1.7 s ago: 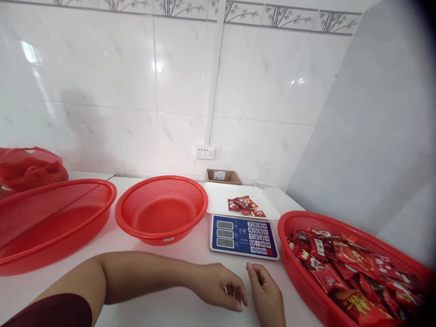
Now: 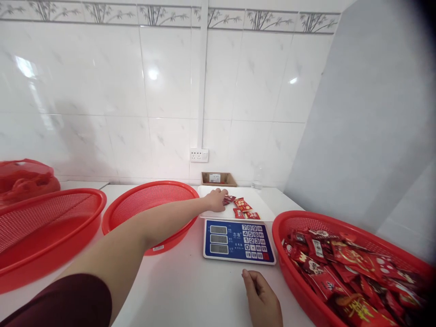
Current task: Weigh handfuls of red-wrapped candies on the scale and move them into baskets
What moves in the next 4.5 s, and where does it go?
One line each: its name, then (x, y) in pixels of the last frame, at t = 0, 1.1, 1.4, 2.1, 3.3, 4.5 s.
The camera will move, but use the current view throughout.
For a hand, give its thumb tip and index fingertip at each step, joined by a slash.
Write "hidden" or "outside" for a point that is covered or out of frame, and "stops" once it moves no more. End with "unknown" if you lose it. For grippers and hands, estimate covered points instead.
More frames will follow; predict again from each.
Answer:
small red candy packet: hidden (168, 215) (159, 219) (137, 230) stops
dark red long candy packet: (230, 199) (143, 220) stops
dark red long candy packet: (238, 213) (238, 213) (238, 213) (233, 213) (149, 232) (149, 232)
red and gold candy packet: (243, 205) (243, 205) (243, 205) (243, 205) (254, 212) (158, 221)
small red and white candy packet: (253, 215) (253, 215) (253, 215) (253, 215) (259, 214) (176, 219)
left hand: (224, 209)/(227, 195) (181, 207)/(186, 191) (232, 214)/(233, 196) (242, 212)/(235, 204) (261, 217)/(258, 209) (238, 289)/(237, 290)
right hand: (244, 271)/(243, 284) (245, 272)/(244, 283) (246, 270)/(246, 283) (238, 271)/(239, 286) (242, 269)/(242, 283) (262, 273)/(260, 282)

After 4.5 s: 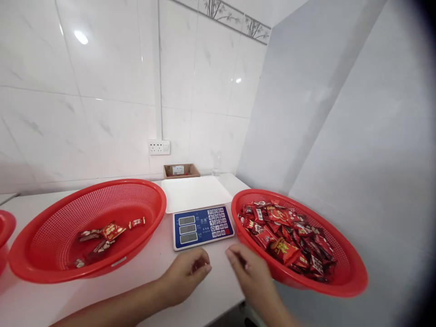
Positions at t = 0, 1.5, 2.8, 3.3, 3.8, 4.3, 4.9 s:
red candy packet with white print: hidden hidden hidden hidden hidden (261, 217) (200, 194)
left hand: (209, 270)/(208, 271) (215, 297)/(219, 296) (212, 294)/(219, 293) (212, 293)/(218, 292) (211, 294)/(218, 292) stops
right hand: (227, 249)/(226, 257) (258, 224)/(255, 218) (256, 235)/(248, 225) (256, 236)/(249, 229) (257, 235)/(250, 230) (261, 222)/(258, 222) (224, 186)/(230, 180)

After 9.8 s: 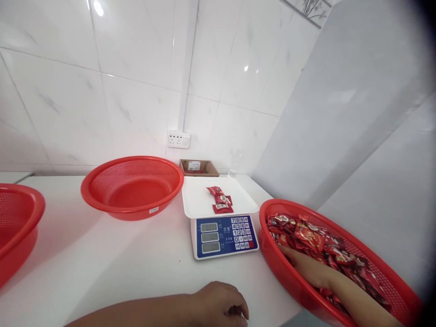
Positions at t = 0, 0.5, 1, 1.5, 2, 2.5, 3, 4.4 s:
red candy packet with gold print: hidden hidden hidden (260, 199) (243, 201) (231, 196) (220, 191) (194, 201)
red candy packet with gold print: hidden hidden hidden (262, 202) (249, 204) (238, 204) stops
right hand: (285, 268)/(268, 245) (283, 258)/(274, 255) unknown

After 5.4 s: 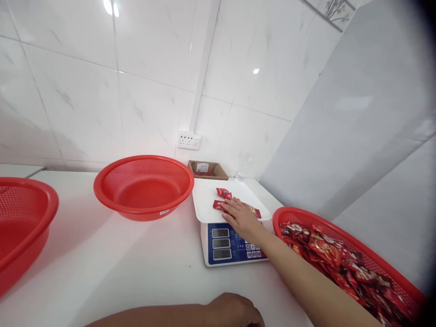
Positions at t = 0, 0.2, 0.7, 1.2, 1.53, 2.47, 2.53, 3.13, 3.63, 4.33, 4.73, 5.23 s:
red candy packet: (223, 193) (223, 193) (223, 193) (223, 193) (223, 193) (223, 193) (223, 193) (215, 183) (208, 175) hidden hidden hidden
red candy packet with white print: (234, 203) (234, 203) (234, 203) (234, 203) (234, 203) (234, 203) (234, 203) (234, 203) (234, 203) (234, 203) (248, 206) (229, 197)
red candy packet with white label: (235, 213) (235, 213) (235, 213) (235, 213) (235, 213) (235, 213) (235, 213) (235, 213) (235, 213) (235, 213) (253, 209) (229, 198)
red candy packet with gold print: (219, 205) (220, 207) (220, 207) (220, 207) (220, 207) (220, 207) (220, 207) (214, 189) (210, 176) hidden hidden hidden
red candy packet with gold print: (255, 212) (246, 207) (239, 205) (244, 207) (244, 207) (244, 207) (244, 207) (244, 207) (244, 207) (244, 207) (259, 211) (254, 220)
left hand: outside outside outside outside outside (254, 262)/(254, 249) (249, 241)/(248, 224) (243, 207)/(232, 195) (216, 180)/(210, 177) (225, 196)/(218, 185) (275, 220)/(261, 208) (263, 229)/(252, 217)
right hand: (224, 213)/(221, 204) (244, 205)/(244, 200) (239, 206)/(238, 197) unknown

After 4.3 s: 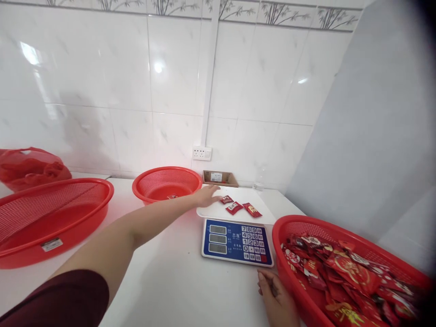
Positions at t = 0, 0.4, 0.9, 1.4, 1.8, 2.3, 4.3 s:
red candy packet with white print: (226, 200) (243, 205) (222, 195) (201, 185) hidden hidden hidden
red candy packet with white label: (234, 208) (252, 211) (226, 198) (201, 185) hidden hidden hidden
red candy packet with gold print: (252, 210) (264, 216) (254, 222) (203, 185) (191, 190) (176, 196) (176, 196)
left hand: (223, 196)/(220, 188) (273, 222)/(266, 212) (258, 229)/(251, 219) (206, 187)/(202, 188) (204, 202)/(204, 193) (226, 302)/(228, 301) (223, 298)/(229, 299)
right hand: (259, 274)/(257, 272) (259, 274)/(257, 272) (259, 274)/(257, 273) (260, 274)/(256, 272) (260, 274)/(256, 272) (248, 279)/(243, 273) (296, 260)/(290, 256)

